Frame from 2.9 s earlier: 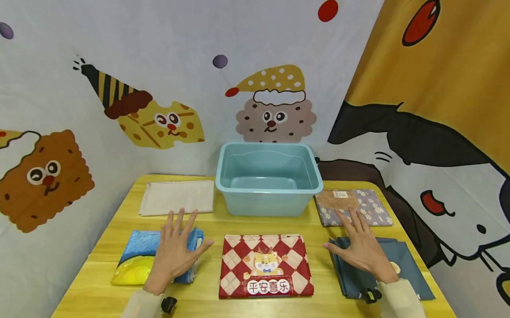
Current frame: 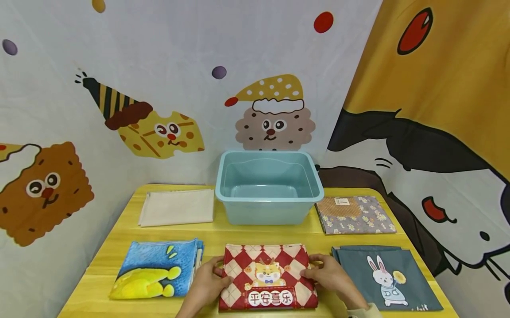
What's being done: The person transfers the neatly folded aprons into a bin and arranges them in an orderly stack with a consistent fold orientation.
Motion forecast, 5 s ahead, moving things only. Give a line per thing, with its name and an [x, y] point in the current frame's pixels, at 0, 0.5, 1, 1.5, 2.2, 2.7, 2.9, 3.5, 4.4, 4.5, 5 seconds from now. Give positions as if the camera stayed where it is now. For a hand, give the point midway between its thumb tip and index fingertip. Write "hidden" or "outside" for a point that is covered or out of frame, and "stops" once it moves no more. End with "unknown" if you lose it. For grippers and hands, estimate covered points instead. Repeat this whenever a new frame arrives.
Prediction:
red and cream diamond-pattern apron: [268, 276] [269, 277] [269, 271] [272, 263] [270, 247] [268, 234] [268, 230] [270, 208] [268, 182] [268, 180] [271, 173]
left hand: [229, 269] [229, 270] [232, 264] [228, 248] [223, 232] [222, 218] [223, 214] [224, 193] [227, 168] [228, 166] [232, 160]
right hand: [306, 268] [305, 269] [305, 262] [316, 251] [316, 233] [316, 221] [316, 217] [315, 196] [310, 172] [309, 170] [309, 162]

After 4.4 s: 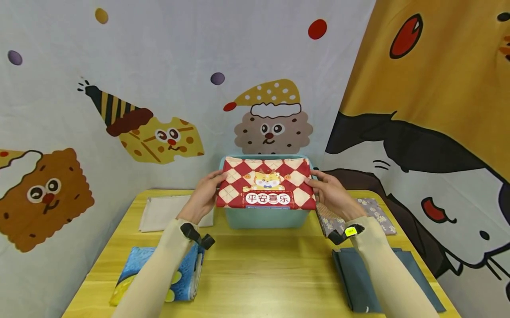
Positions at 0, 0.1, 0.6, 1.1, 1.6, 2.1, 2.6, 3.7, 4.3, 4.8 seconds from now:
red and cream diamond-pattern apron: [266, 183] [266, 181] [269, 174] [264, 194] stops
left hand: [226, 171] [227, 169] [231, 163] [224, 157] [223, 157] [227, 173] [235, 188] [255, 213] [288, 240] [301, 255]
right hand: [308, 174] [307, 171] [307, 164] [311, 162] [310, 170] [311, 177] [317, 183] [343, 199] [354, 212] [366, 223]

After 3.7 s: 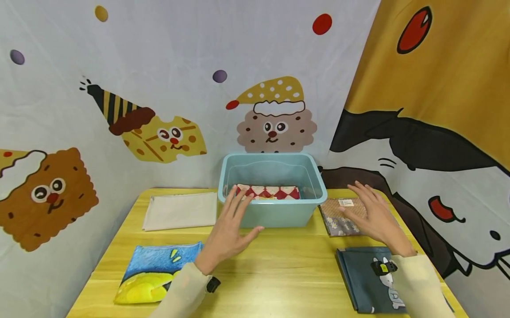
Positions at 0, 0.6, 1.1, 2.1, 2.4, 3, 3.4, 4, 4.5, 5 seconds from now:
dark blue-gray rabbit apron: [386, 280] [386, 280] [386, 280] [386, 280] [383, 281] [384, 282] [381, 280] [373, 280] [360, 281] [347, 281]
left hand: [259, 213] [292, 240] [306, 255] [342, 294] [352, 303] [360, 313] unknown
right hand: [348, 199] [359, 212] [372, 223] [384, 249] [384, 254] [383, 257] [379, 257] [365, 254] [353, 254] [342, 253]

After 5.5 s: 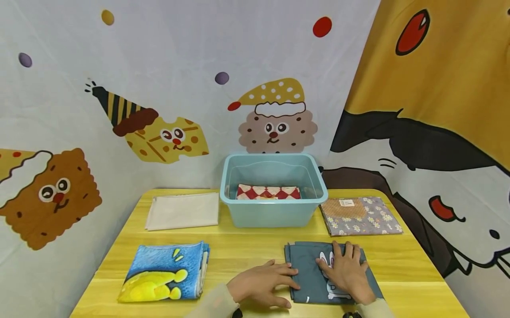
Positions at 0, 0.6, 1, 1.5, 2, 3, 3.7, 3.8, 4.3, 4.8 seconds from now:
dark blue-gray rabbit apron: [331, 271] [311, 270] [299, 267] [288, 264] stops
left hand: [298, 300] [277, 294] [265, 289] [256, 283] [257, 278] [249, 244] [252, 251] [253, 252] [251, 254] [254, 259]
right hand: [328, 253] [310, 252] [298, 249] [289, 246] [291, 248] [311, 238] [320, 249] [320, 249] stops

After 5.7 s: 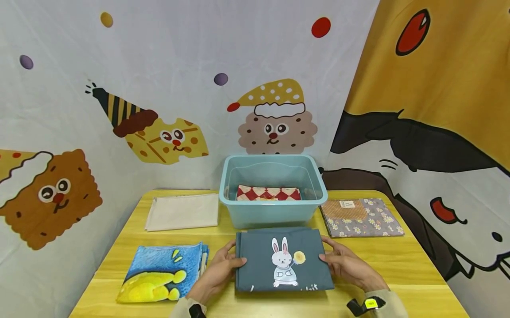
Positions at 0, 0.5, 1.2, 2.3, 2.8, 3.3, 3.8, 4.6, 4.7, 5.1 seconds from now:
dark blue-gray rabbit apron: [284, 260] [281, 255] [278, 244] [276, 209] [273, 191] [273, 180] [273, 173] [268, 194] stops
left hand: [245, 251] [241, 242] [236, 232] [233, 194] [231, 179] [235, 168] [238, 163] [234, 154] [236, 155] [241, 160]
right hand: [320, 248] [322, 241] [321, 229] [318, 197] [315, 181] [313, 169] [309, 163] [309, 161] [307, 162] [306, 166]

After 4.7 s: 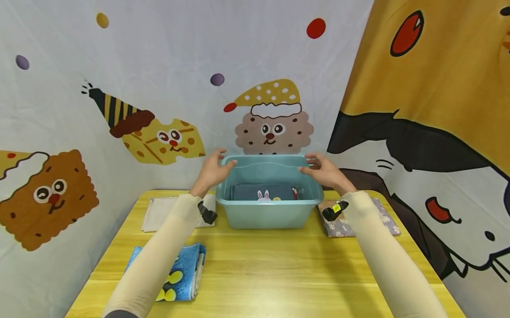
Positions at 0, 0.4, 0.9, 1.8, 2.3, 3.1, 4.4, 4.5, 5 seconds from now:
gray-purple floral apron with brown pocket: [341, 224] [341, 224] [341, 224] [341, 224] [341, 224] [341, 224] [351, 215] stops
left hand: [232, 155] [238, 160] [251, 173] [283, 203] [306, 220] [330, 245] [344, 247] [343, 248] [342, 256]
right hand: [303, 162] [302, 166] [309, 172] [329, 179] [339, 183] [353, 195] [357, 211] [357, 211] [354, 214]

